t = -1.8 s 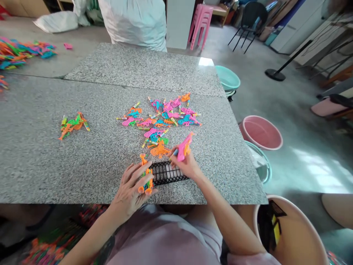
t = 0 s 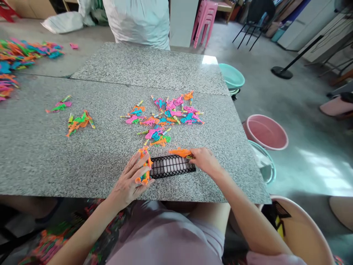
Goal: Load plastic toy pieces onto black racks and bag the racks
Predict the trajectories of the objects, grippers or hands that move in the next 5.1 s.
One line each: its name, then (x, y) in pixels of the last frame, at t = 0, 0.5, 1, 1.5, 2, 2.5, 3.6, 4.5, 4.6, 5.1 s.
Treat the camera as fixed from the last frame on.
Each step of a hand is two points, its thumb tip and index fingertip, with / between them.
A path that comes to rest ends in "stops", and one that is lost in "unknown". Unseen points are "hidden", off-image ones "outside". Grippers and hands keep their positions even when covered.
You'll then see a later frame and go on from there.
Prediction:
orange toy gun: (180, 153) (170, 153) (158, 167) (152, 169) (145, 163) (145, 163) (145, 163) (145, 163) (145, 163) hidden
green and orange toy gun: (162, 141) (162, 141) (162, 141) (162, 141) (162, 141) (172, 137) (144, 156) stops
pink and blue toy gun: (154, 134) (154, 134) (154, 134) (154, 134) (154, 134) (154, 134) (145, 124) (168, 143) (166, 158) (149, 169)
left hand: (149, 177)/(151, 170) (148, 178)/(150, 170) (150, 179)/(151, 170) (149, 178)/(153, 165) (147, 180)/(157, 172) (140, 179)/(151, 175) (142, 179)/(150, 174) (143, 178)/(149, 171) (143, 178)/(149, 171) (150, 177)/(152, 162)
right hand: (189, 160)/(190, 158) (167, 171)/(177, 151) (154, 178)/(155, 156) (157, 182)/(153, 154) (168, 155)/(158, 144) (170, 148)/(167, 146) (144, 131)/(140, 132) (164, 162)/(163, 162) (157, 171)/(156, 171) (154, 180)/(150, 173)

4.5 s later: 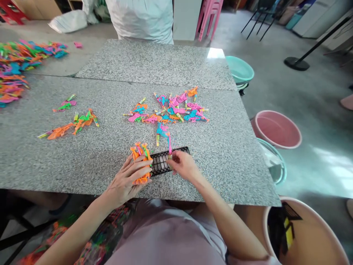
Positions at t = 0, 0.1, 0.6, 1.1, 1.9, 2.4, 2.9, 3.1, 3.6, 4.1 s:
pink and blue toy gun: (169, 143) (167, 158) (151, 169) (145, 165) (145, 165) (145, 165) (145, 165) (145, 165) hidden hidden
blue and pink toy gun: (162, 131) (162, 131) (162, 131) (162, 130) (150, 159) (148, 163) (148, 163) (148, 163) hidden hidden
pink and orange toy gun: (153, 119) (153, 119) (153, 119) (153, 119) (153, 119) (148, 120) (171, 159) (156, 164) (152, 169) (147, 163)
left hand: (145, 177)/(151, 171) (145, 177)/(151, 171) (152, 177)/(153, 162) (145, 177)/(150, 168) (142, 176)/(148, 168) (146, 179)/(150, 173) (147, 177)/(150, 172) (148, 176)/(149, 172) (152, 175)/(156, 164) (150, 176)/(155, 167)
right hand: (166, 162)/(166, 161) (159, 171)/(158, 171) (157, 179)/(152, 172) (160, 142)/(163, 139) (151, 157)/(147, 155) (156, 114)/(151, 114) (161, 169)/(164, 165) (155, 174)/(159, 174) (154, 176)/(151, 176) (149, 109)/(145, 109)

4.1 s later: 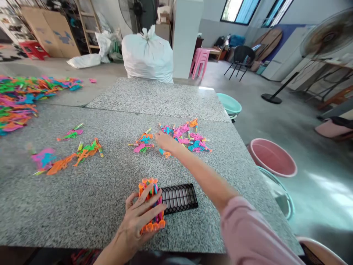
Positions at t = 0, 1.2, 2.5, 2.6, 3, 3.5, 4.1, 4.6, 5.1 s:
blue and orange toy gun: (164, 152) (158, 190) (160, 189) (160, 189) (160, 189) (160, 189) (160, 189) (160, 189) hidden
pink toy gun with blue plane: hidden (183, 142) (190, 211) (211, 231) outside outside outside outside (203, 214)
left hand: (159, 219)/(165, 208) (157, 219)/(165, 209) (158, 229)/(164, 205) (159, 242)/(163, 202) (243, 264)/(226, 260) outside outside outside/(233, 264) (170, 223)/(178, 209)
right hand: (157, 141)/(153, 141) (158, 189)/(156, 193) (172, 212)/(171, 213) (180, 230)/(178, 229) outside outside outside outside (176, 216)/(176, 214)

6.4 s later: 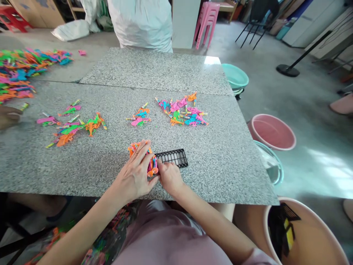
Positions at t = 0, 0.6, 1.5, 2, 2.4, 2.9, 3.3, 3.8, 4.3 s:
blue and pink toy gun: (191, 121) (191, 121) (189, 131) (174, 143) (156, 155) (158, 145) (151, 149) (153, 157) (153, 157)
blue and pink toy gun: hidden hidden (196, 118) (196, 118) (196, 118) (196, 118) (196, 118) (201, 119) (199, 139)
left hand: (155, 173)/(156, 157) (157, 167)/(157, 164) (155, 171)/(156, 166) stops
right hand: (160, 173)/(156, 166) (197, 128)/(189, 122) (188, 138)/(193, 134) (164, 154)/(167, 155) (154, 154)/(151, 154) (154, 153)/(153, 151) (150, 150)/(150, 152) (196, 137)/(189, 133) (199, 133)/(196, 136)

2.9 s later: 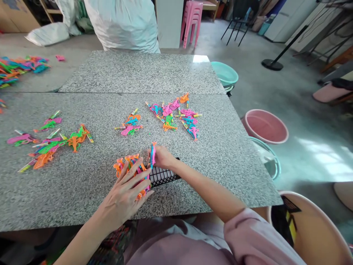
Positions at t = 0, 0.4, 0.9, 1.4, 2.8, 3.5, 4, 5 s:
blue and pink toy gun: (153, 155) (145, 162) (147, 170) (147, 170) hidden hidden hidden hidden
blue and pink toy gun: (193, 130) (193, 130) (197, 126) (196, 147) (152, 181) stops
green toy gun with orange plane: (169, 123) (169, 123) (169, 123) (169, 123) (169, 123) (169, 123) (167, 122) (184, 149)
left hand: (150, 188)/(152, 184) (150, 187)/(153, 186) (147, 186)/(150, 184) (148, 187)/(151, 185) (150, 190)/(155, 177) (146, 189)/(149, 168) (144, 189)/(154, 179) (150, 189)/(154, 177)
right hand: (149, 164)/(148, 162) (145, 161)/(144, 163) (192, 142)/(185, 138) (195, 137)/(192, 141) (153, 188)/(151, 186) (152, 191)/(152, 189) (171, 135)/(168, 132) (199, 157)/(194, 154)

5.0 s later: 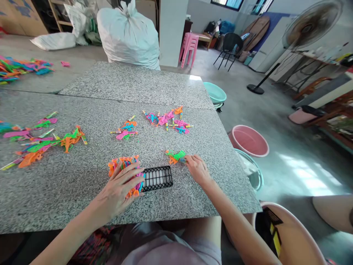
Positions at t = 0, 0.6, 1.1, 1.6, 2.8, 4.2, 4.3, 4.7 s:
green toy gun with orange plane: (175, 156) (174, 172) (181, 189) (201, 221) (210, 227) (146, 164) (143, 168) (143, 167)
left hand: (140, 191)/(145, 180) (141, 191)/(144, 179) (169, 206)/(164, 174) unknown
right hand: (189, 165)/(184, 162) (167, 179)/(166, 177) (171, 202)/(171, 200) (188, 216)/(197, 225) (195, 231)/(193, 248) (143, 167)/(141, 165) (143, 167)/(140, 166) (139, 169)/(138, 169)

